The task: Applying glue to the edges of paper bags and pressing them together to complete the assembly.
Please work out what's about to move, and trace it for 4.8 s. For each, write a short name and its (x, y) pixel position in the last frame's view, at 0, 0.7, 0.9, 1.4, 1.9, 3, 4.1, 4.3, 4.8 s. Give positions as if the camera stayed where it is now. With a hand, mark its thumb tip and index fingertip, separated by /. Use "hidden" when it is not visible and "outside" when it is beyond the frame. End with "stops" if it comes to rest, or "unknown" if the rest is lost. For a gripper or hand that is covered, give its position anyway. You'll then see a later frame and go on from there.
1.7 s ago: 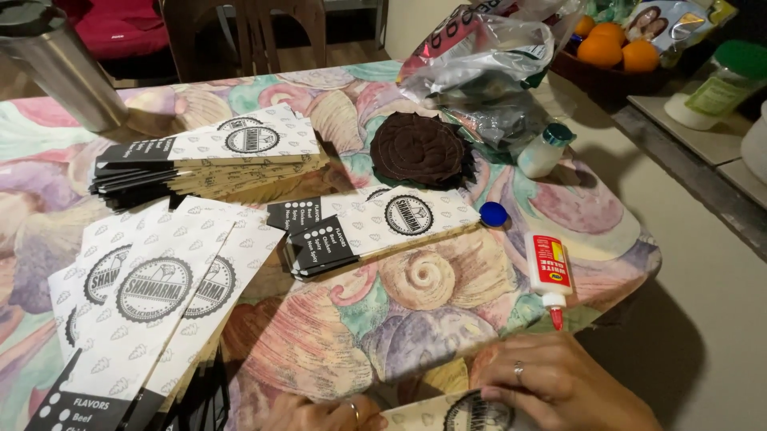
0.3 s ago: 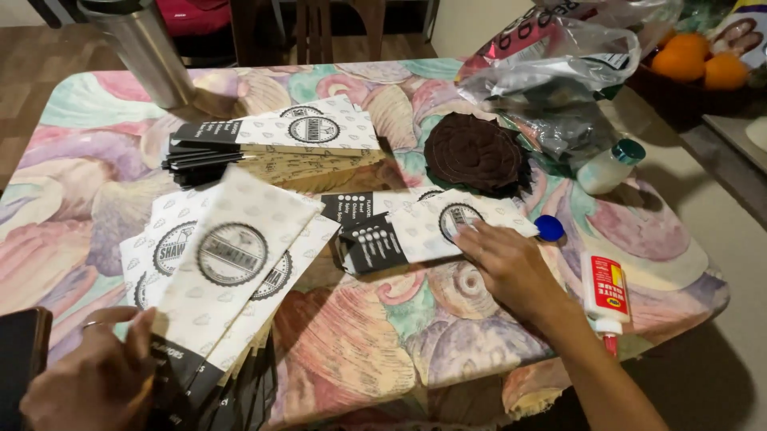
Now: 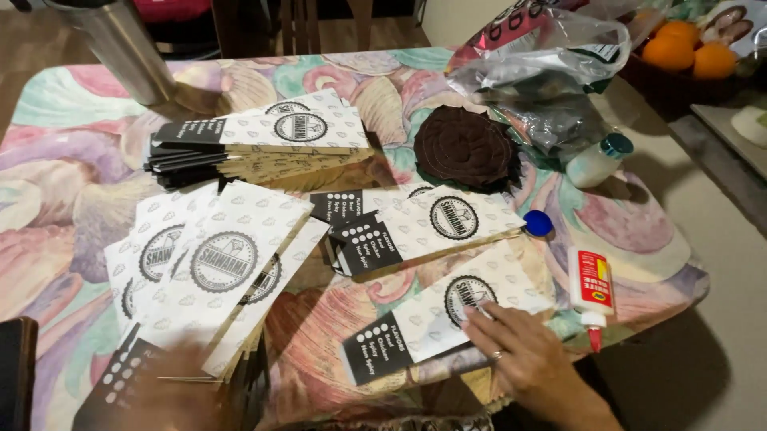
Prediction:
white glue bottle with red nozzle: (592, 289) (605, 296) (628, 299) (607, 306) (503, 335) (597, 281) stops
shawarma paper bag: (441, 314) (443, 306) (447, 307) (450, 310) (441, 307) (440, 308) (258, 293) (219, 290) (214, 292)
shawarma paper bag: (427, 230) (427, 230) (427, 230) (427, 230) (427, 230) (427, 230) (427, 230) (426, 225) (444, 309)
left hand: (217, 369)/(228, 354) (401, 365)/(404, 339) (387, 345)/(400, 335) (383, 323)/(381, 326) (391, 313)/(374, 326) (443, 395)/(433, 335) unknown
right hand: (508, 348)/(466, 321) (599, 303)/(612, 277) (630, 315)/(644, 292) (602, 316)/(620, 301) (505, 348)/(522, 329) (474, 376)/(469, 324) (538, 274)/(528, 265) (473, 260)/(452, 231) (542, 322)/(539, 291)

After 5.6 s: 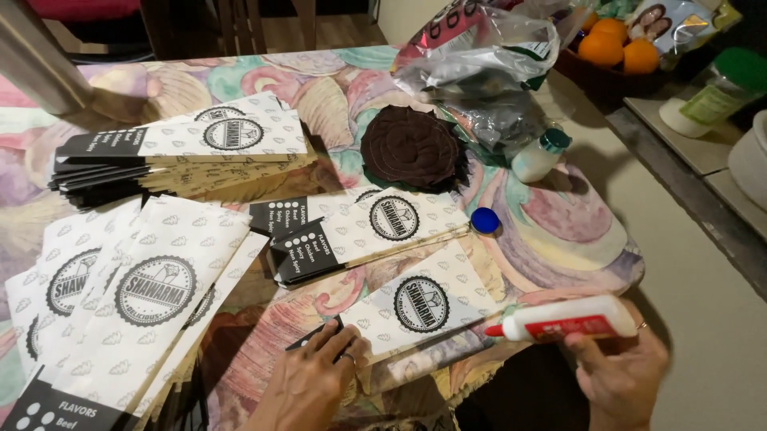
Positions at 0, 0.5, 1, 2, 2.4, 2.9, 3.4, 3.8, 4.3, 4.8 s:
white glue bottle with red nozzle: (566, 321) (538, 307) (557, 301) (494, 302) (546, 262) (553, 275) (553, 275) (553, 275) (557, 278) (516, 314)
shawarma paper bag: (392, 315) (396, 310) (395, 314) (387, 323) (390, 316) (390, 316) (263, 314) (136, 313) stops
shawarma paper bag: (368, 232) (368, 232) (368, 232) (368, 232) (368, 232) (368, 232) (364, 228) (380, 312) (392, 314) (396, 311)
left hand: (340, 370)/(366, 342) (336, 327)/(337, 325) (338, 324)/(339, 331) (354, 350)/(348, 351) (391, 388)/(381, 344) (375, 394)/(368, 348) unknown
right hand: (565, 336)/(570, 306) (535, 318)/(547, 297) (555, 310)/(574, 293) (510, 312)/(513, 302) (540, 283)/(541, 256) (498, 333)/(500, 296) (429, 256)/(417, 229) (445, 322)/(412, 303) (554, 288)/(569, 264) (514, 330)/(528, 308)

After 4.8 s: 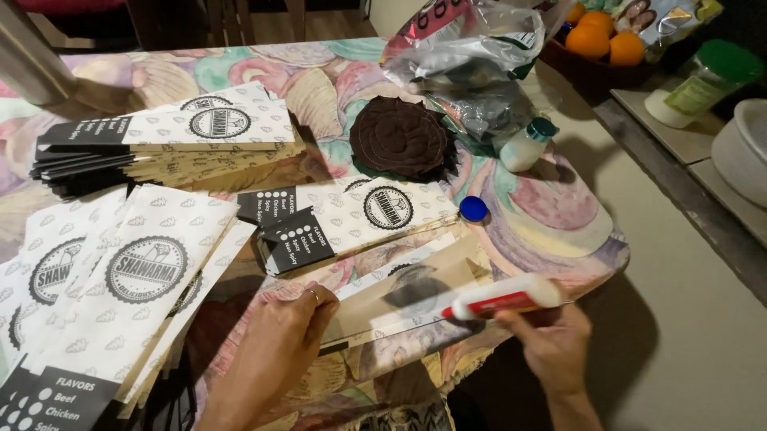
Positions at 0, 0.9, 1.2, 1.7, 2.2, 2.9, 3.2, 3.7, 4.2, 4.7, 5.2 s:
white glue bottle with red nozzle: (503, 299) (420, 322) (359, 331) (530, 263) (529, 265) (529, 265) (529, 265) (547, 272) (561, 296) (527, 291) (488, 303)
shawarma paper bag: (386, 299) (386, 293) (386, 288) (384, 304) (380, 304) (200, 309) (141, 305) (131, 311) stops
shawarma paper bag: (361, 223) (361, 223) (361, 223) (361, 223) (361, 223) (363, 220) (384, 303) (387, 303) (391, 302) (395, 298) (388, 298)
left hand: (327, 310)/(329, 310) (326, 299)/(321, 312) (304, 318)/(323, 312) (394, 390)/(380, 323) (375, 387)/(359, 324) (111, 363)/(79, 333) (74, 343)/(40, 337) (352, 360)/(354, 341) (336, 348)/(354, 336) (334, 309)/(332, 315) (338, 307)/(334, 311)
right hand: (502, 315)/(515, 293) (420, 336)/(442, 319) (366, 346)/(377, 320) (541, 270)/(549, 247) (465, 350)/(472, 309) (391, 251)/(370, 223) (417, 338)/(402, 305) (540, 285)/(550, 265) (563, 315)/(576, 288) (523, 304)/(535, 284) (488, 310)/(506, 299)

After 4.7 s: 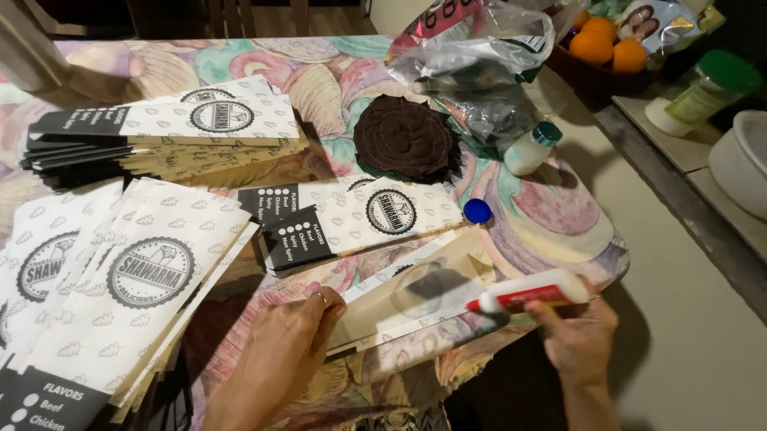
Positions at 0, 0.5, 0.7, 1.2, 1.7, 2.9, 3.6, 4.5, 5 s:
white glue bottle with red nozzle: (532, 295) (491, 306) (429, 323) (482, 290) (536, 272) stops
shawarma paper bag: (398, 299) (393, 299) (398, 295) (389, 297) (388, 303) (389, 309) (390, 299) (339, 346) (135, 304)
shawarma paper bag: (363, 224) (363, 224) (363, 224) (363, 224) (363, 224) (363, 224) (363, 224) (363, 223) (384, 304)
left hand: (336, 309)/(334, 315) (341, 307)/(337, 311) (333, 307)/(333, 315) (342, 331)/(345, 334) (360, 361)/(359, 351) (322, 413)/(320, 365) (382, 328)/(361, 287) (267, 376)/(283, 351) (164, 303)/(134, 261)
right hand: (527, 307)/(540, 287) (491, 312)/(510, 302) (431, 339)/(455, 310) (490, 299)/(500, 288) (486, 315)/(475, 305) (451, 362)/(458, 292) (375, 345)/(373, 265) (414, 242)/(400, 212) (467, 322)/(468, 291)

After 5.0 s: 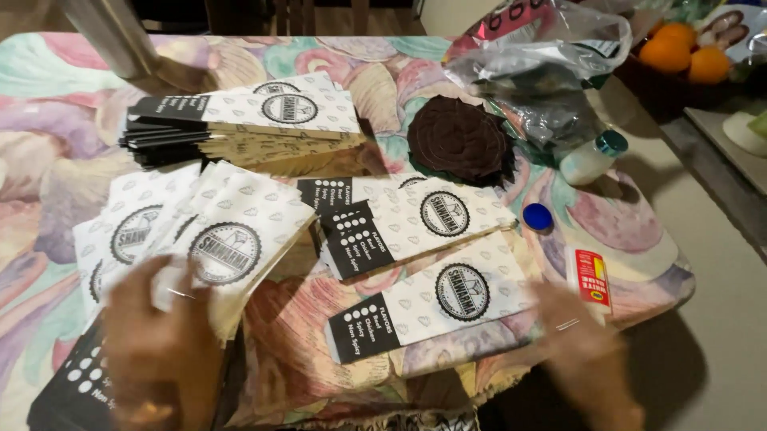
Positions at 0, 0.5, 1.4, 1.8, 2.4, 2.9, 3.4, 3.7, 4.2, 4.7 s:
white glue bottle with red nozzle: (591, 281) (625, 297) (613, 301) (503, 325) (499, 297) (596, 269) stops
shawarma paper bag: (431, 302) (437, 302) (445, 298) (450, 293) (430, 289) (436, 298) stops
left hand: (237, 276)/(216, 235) (401, 348)/(401, 333) (380, 303)/(382, 306) (389, 298)/(383, 311) (391, 317)/(393, 315) (396, 355)/(403, 336) (404, 346)/(392, 344) (405, 347)/(397, 337) (404, 364)/(404, 344) (400, 362)/(402, 346)
right hand: (516, 329)/(519, 297) (616, 306)/(628, 284) (612, 310)/(637, 296) (505, 336)/(529, 322) (520, 306)/(523, 299) (559, 299)/(564, 287) (509, 317)/(507, 308) (507, 315)/(507, 307) (477, 318)/(475, 309) (462, 291)/(460, 251)

